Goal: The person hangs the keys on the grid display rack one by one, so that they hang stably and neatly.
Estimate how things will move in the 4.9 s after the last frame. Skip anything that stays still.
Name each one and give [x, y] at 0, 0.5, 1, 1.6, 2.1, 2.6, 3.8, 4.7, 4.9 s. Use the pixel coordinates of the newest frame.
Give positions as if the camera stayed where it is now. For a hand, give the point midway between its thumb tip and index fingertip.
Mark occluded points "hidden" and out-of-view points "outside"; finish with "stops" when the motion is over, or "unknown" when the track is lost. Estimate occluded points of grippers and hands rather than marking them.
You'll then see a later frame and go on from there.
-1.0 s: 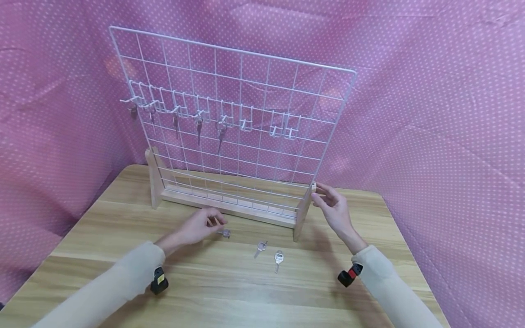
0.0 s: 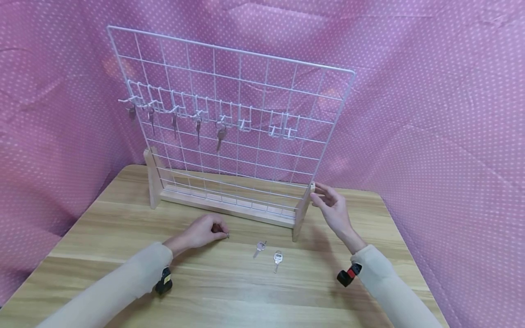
silver key: [226, 233] [227, 232] [234, 212] [239, 180] [239, 145] [242, 143] [241, 138] stops
left hand: [224, 235] [223, 227] [229, 206] [233, 168] [234, 133] [236, 130] [145, 153] stops

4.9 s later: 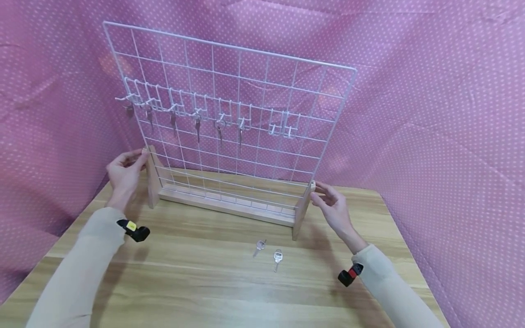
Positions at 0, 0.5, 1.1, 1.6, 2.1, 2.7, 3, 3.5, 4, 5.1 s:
silver key: [259, 247] [259, 247] [259, 247] [259, 247] [259, 248] [267, 245] [270, 235] [270, 204] [268, 174] [268, 147]
right hand: [309, 188] [313, 203] [272, 239] [263, 242] [260, 242] [265, 238] [268, 229] [270, 196] [266, 163] [272, 136]

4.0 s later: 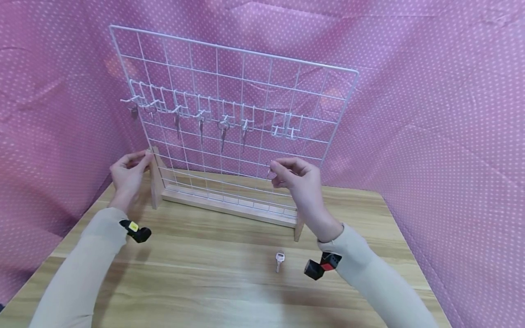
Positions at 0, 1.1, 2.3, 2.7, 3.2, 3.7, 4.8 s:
silver key: [270, 175] [270, 148] [273, 144] stops
silver key with wide head: [280, 261] [280, 261] [280, 261] [280, 261] [280, 261] [280, 262] [283, 233]
right hand: [268, 164] [275, 137] [276, 211] [277, 242] [278, 252] [278, 255] [282, 224]

